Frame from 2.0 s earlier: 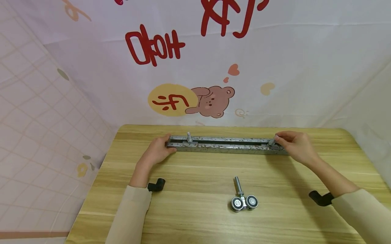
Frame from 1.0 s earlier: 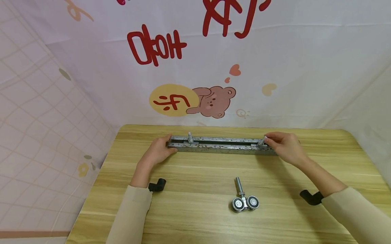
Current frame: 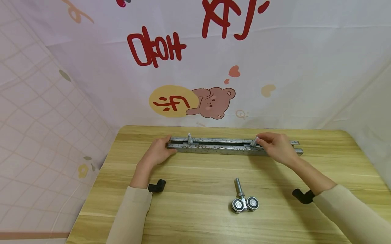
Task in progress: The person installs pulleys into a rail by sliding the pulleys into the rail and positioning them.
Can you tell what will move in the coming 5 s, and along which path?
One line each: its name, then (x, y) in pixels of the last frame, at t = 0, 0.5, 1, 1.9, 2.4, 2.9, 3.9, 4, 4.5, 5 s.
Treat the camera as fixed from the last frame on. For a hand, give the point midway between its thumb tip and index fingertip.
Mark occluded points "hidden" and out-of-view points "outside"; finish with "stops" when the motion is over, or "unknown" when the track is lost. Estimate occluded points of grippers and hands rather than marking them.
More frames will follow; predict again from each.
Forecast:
metal pulley with threaded bolt: (252, 144) (247, 144) (242, 144) (235, 143) (233, 143) stops
right hand: (258, 138) (252, 138) (246, 138) (237, 137) (236, 137) (235, 138) (243, 150) (243, 155) (239, 177) (236, 186)

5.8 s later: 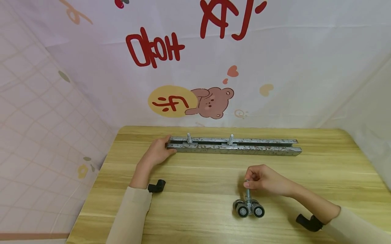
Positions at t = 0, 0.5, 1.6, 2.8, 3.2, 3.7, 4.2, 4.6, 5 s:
metal pulley with threaded bolt: (249, 203) (255, 200) (283, 174) (314, 159) (318, 153) (313, 147) (309, 147) (306, 146) (303, 146)
right hand: (247, 187) (256, 185) (293, 165) (327, 150) (332, 143) (325, 138) (320, 137) (318, 137) (314, 138)

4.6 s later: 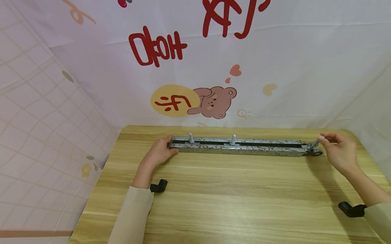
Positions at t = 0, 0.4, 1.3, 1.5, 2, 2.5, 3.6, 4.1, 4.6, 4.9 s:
metal pulley with threaded bolt: (310, 147) (307, 147) (302, 145) (300, 146) (298, 145) (295, 145) (290, 144) (285, 144) (282, 144) (281, 144)
right hand: (322, 138) (319, 138) (309, 138) (309, 138) (306, 139) (303, 139) (297, 138) (291, 138) (289, 138) (287, 138)

